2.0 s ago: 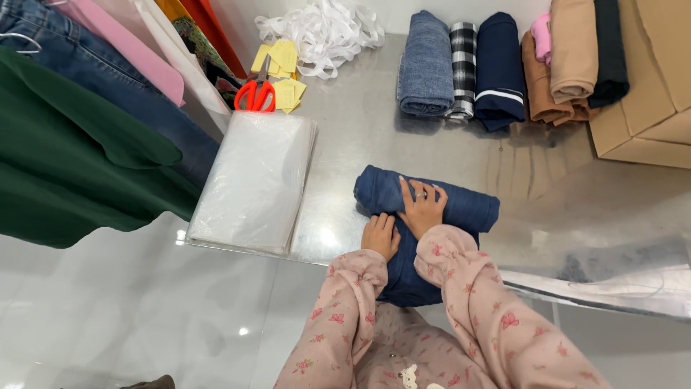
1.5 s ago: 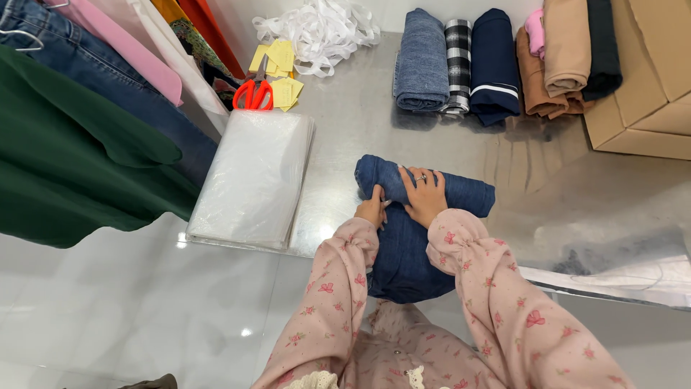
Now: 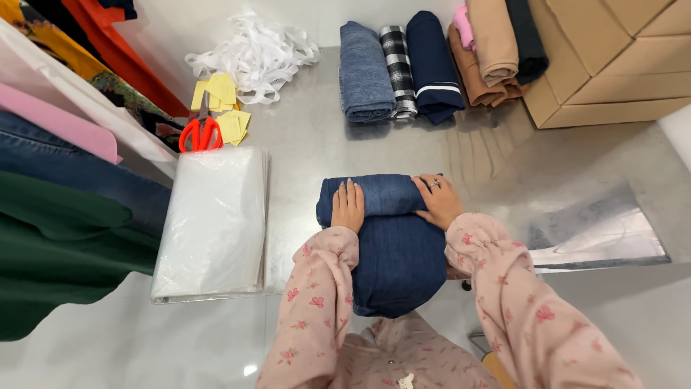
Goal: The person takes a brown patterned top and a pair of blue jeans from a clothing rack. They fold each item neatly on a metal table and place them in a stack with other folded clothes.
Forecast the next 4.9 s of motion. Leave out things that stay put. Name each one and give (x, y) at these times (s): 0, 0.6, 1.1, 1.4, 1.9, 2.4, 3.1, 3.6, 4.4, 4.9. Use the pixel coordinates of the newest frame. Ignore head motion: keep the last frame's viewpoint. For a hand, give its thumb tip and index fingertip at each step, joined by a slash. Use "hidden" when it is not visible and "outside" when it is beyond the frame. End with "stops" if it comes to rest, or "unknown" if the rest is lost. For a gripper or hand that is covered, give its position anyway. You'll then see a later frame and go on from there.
left hand: (356, 194)/(357, 184) (372, 208)/(370, 166) (375, 186)/(373, 177) (374, 195)/(374, 185) (381, 206)/(367, 171) (376, 227)/(371, 183) (366, 225)/(375, 190) (376, 195)/(383, 187) (375, 198)/(383, 193) (353, 227)/(368, 194)
right hand: (418, 211)/(413, 176) (415, 216)/(414, 168) (387, 228)/(389, 173) (382, 233)/(375, 173) (394, 215)/(373, 180) (401, 228)/(389, 178) (408, 231)/(399, 190) (398, 237)/(424, 201) (392, 239)/(407, 206) (411, 233)/(406, 200)

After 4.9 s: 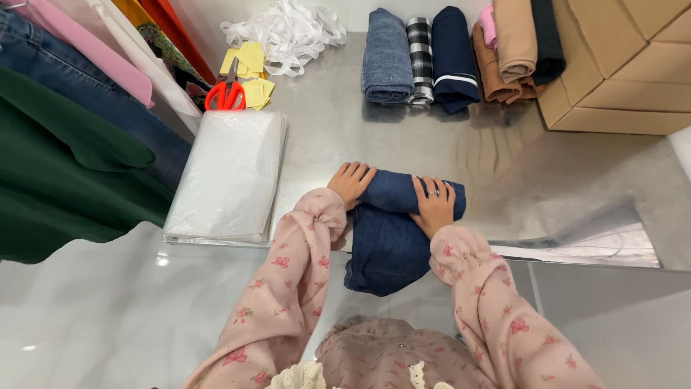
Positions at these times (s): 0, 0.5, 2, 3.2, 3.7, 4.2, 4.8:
left hand: (357, 200)/(376, 167) (350, 204)/(373, 174) (392, 233)/(396, 189) (377, 206)/(397, 177) (361, 200)/(354, 180) (376, 226)/(366, 227) (390, 197)/(369, 173)
right hand: (413, 212)/(413, 176) (415, 208)/(412, 181) (409, 235)/(402, 189) (405, 215)/(410, 170) (407, 209)/(411, 168) (415, 198)/(415, 168) (409, 203)/(401, 169)

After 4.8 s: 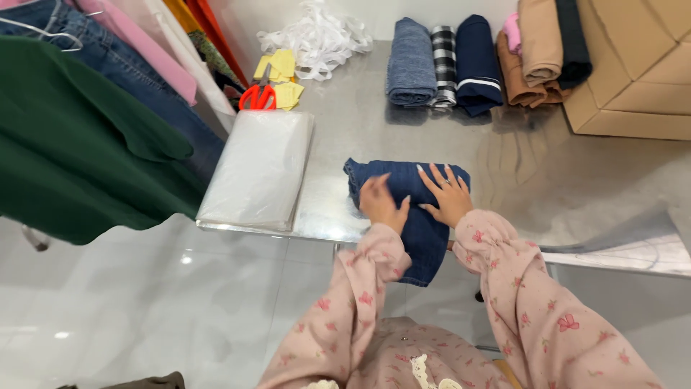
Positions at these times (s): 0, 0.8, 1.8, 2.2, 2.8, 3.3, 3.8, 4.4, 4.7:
dark blue jeans: (411, 203) (407, 209) (407, 219) (405, 215) (402, 207) (404, 201) (401, 205) (398, 213) (400, 213)
left hand: (408, 199)/(387, 174) (397, 189)/(404, 177) (386, 230)/(404, 189) (391, 230)/(397, 182) (391, 215)/(392, 181) (377, 208)/(392, 174) (379, 205)/(392, 194) (385, 204)/(389, 195) (399, 194)/(397, 189)
right hand: (427, 207)/(419, 172) (421, 219)/(413, 169) (421, 239)/(418, 190) (418, 230)/(417, 188) (402, 218)/(404, 181) (414, 217)/(409, 171) (419, 226)/(405, 190) (402, 195)/(405, 189) (404, 197)/(406, 188)

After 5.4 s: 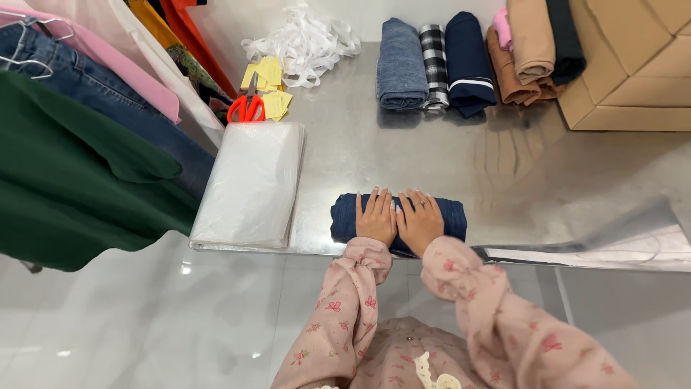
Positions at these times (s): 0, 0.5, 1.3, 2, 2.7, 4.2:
dark blue jeans: (397, 221) (398, 226) (397, 225) (398, 221) (423, 101) (456, 8)
left hand: (393, 205)/(390, 193) (393, 220)/(392, 201) (398, 214)/(383, 195) (403, 210)/(375, 211) (439, 102)/(403, 99) (422, 57)/(423, 54)
right hand: (400, 209)/(400, 194) (419, 196)/(423, 207) (411, 199)/(421, 206) (397, 210)/(411, 217) (429, 94)/(435, 102) (477, 47)/(474, 44)

